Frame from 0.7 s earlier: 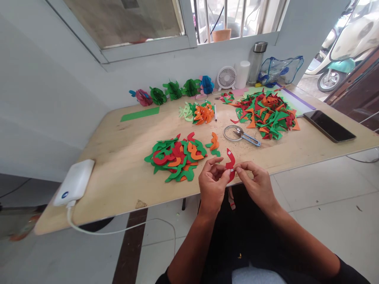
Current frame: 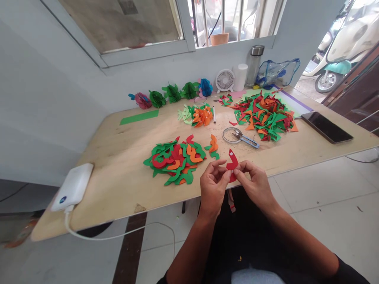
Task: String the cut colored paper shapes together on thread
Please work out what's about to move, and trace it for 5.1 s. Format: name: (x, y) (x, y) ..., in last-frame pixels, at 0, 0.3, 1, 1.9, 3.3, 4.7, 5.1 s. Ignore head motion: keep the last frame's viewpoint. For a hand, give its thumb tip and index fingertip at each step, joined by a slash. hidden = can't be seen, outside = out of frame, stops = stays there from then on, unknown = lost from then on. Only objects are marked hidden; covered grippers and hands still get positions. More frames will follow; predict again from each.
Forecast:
red wavy paper cutout: (233, 164) (232, 163) (229, 162) (229, 164) (227, 150) (223, 150) (223, 151)
left hand: (233, 172)/(226, 162) (232, 172)/(227, 167) (228, 170)/(225, 165) (227, 170)/(225, 164) (230, 165)/(230, 164) stops
right hand: (236, 170)/(236, 175) (235, 167)/(235, 172) (240, 131)/(238, 132) (239, 129)/(238, 132) (235, 157)/(234, 159) (233, 162)/(231, 164) (232, 163)/(230, 165)

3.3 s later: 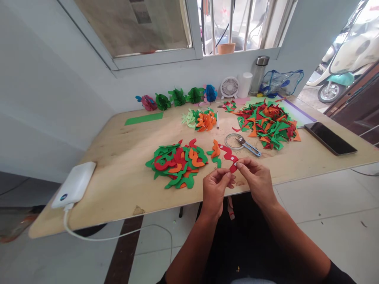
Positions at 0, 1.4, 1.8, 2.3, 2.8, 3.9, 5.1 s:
right hand: (238, 164)/(236, 166) (235, 169)/(233, 171) (235, 170)/(233, 172) (235, 171)/(232, 172) (233, 175)/(227, 172) (235, 172)/(232, 168) (235, 169)/(232, 168)

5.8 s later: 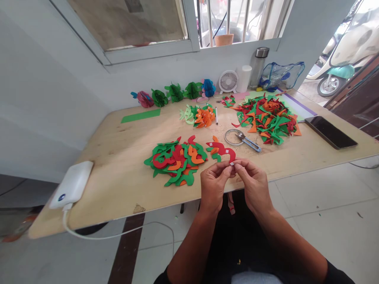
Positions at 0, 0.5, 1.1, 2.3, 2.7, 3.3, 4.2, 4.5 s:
red wavy paper cutout: (225, 151) (224, 152) (217, 149) (232, 153) (232, 153) (223, 156) (234, 170) (233, 166)
left hand: (234, 167)/(234, 163) (232, 165)/(234, 164) (224, 164)/(225, 164) (236, 166)/(235, 169) (235, 169)/(235, 174) (233, 159)/(227, 153) (235, 166)/(234, 157) (236, 154)/(235, 156)
right hand: (236, 165)/(233, 165) (235, 166)/(231, 166) (229, 179)/(224, 163) (239, 164)/(238, 166) (238, 163)/(235, 168) (234, 170)/(232, 174) (238, 159)/(235, 165) (237, 154)/(238, 162)

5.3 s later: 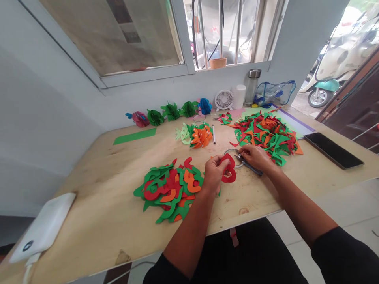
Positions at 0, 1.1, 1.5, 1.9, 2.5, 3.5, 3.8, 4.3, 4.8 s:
right hand: (243, 154)/(240, 154) (237, 151)/(239, 154) (230, 158)/(232, 160) (231, 161)/(233, 163) (230, 161)/(233, 163) (232, 160)/(233, 164) (232, 159)/(232, 164) (231, 158)/(231, 163) (232, 159)/(235, 162)

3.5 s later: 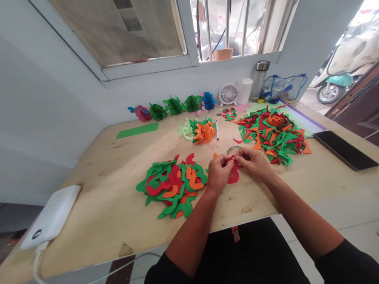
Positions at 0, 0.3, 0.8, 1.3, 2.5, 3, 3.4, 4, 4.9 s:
red wavy paper cutout: (233, 170) (234, 170) (234, 172) (237, 169) (233, 164) (233, 165) (234, 164) (234, 164) (228, 158)
left hand: (236, 159)/(235, 163) (235, 159)/(234, 163) (236, 160)/(235, 163) (239, 162)/(238, 163) (234, 163)/(234, 161) (235, 162)/(234, 161) (235, 162)/(234, 161) (234, 163)/(234, 161) (228, 158)/(227, 155)
right hand: (236, 158)/(237, 162) (236, 157)/(236, 162) (236, 156)/(236, 161) (237, 157)/(240, 160) (245, 154)/(241, 154) (244, 154)/(241, 155) (246, 154)/(244, 155) (250, 152)/(247, 152) (237, 162)/(237, 161)

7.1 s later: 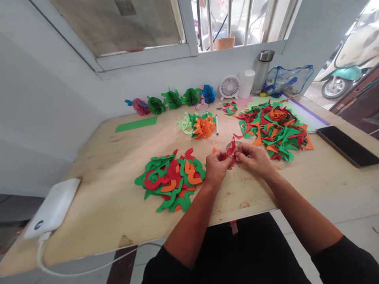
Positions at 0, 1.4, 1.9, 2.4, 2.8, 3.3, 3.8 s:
red wavy paper cutout: (232, 153) (235, 150) (236, 153) (238, 159) (241, 159) (244, 154) (232, 141)
left hand: (234, 156)/(233, 156) (233, 151)/(233, 152) (237, 156)/(234, 159) (243, 161)/(241, 165) (245, 163)/(242, 169) (244, 159)/(242, 171) (231, 148)/(228, 150)
right hand: (237, 155)/(235, 157) (237, 152)/(239, 156) (238, 147)/(236, 150) (239, 146)/(239, 151) (241, 143)/(242, 149) (246, 139)/(247, 146) (254, 135)/(252, 140)

